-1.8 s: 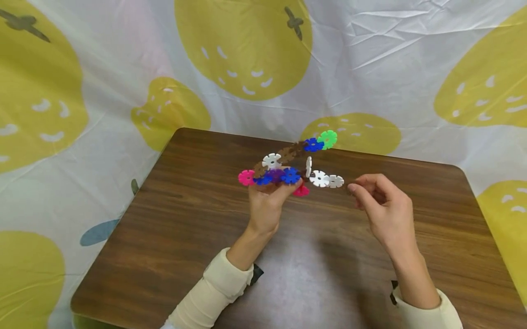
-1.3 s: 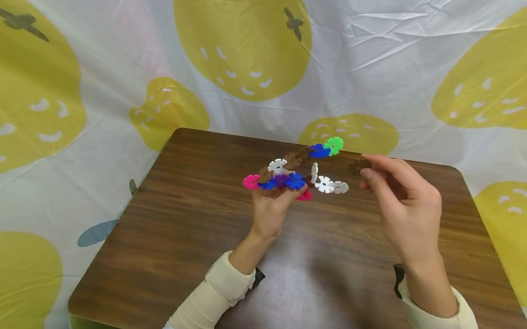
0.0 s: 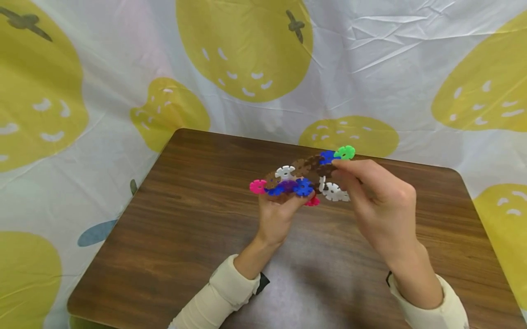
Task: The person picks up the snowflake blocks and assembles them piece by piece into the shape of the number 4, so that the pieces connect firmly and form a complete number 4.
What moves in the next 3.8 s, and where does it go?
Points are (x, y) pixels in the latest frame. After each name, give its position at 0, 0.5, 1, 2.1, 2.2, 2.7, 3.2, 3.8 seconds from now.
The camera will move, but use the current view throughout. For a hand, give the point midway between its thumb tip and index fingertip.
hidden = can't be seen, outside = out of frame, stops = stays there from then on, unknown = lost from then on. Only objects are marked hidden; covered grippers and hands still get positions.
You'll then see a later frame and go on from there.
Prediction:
multicolored snowflake block assembly: (303, 187) (301, 188) (300, 188) (315, 191) (314, 191) (312, 188) (309, 186) (311, 191)
white snowflake block: (322, 183) (321, 184) (320, 186) (337, 190) (337, 189) (335, 187) (331, 183) (330, 184)
brown snowflake block: (324, 169) (319, 169) (329, 175) (348, 182) (347, 181) (344, 177) (340, 173) hidden
left hand: (307, 185) (304, 184) (304, 187) (320, 189) (320, 188) (319, 188) (316, 185) (319, 192)
right hand: (333, 170) (327, 170) (352, 152) (347, 144) (346, 144) (348, 148) (350, 157) (346, 155)

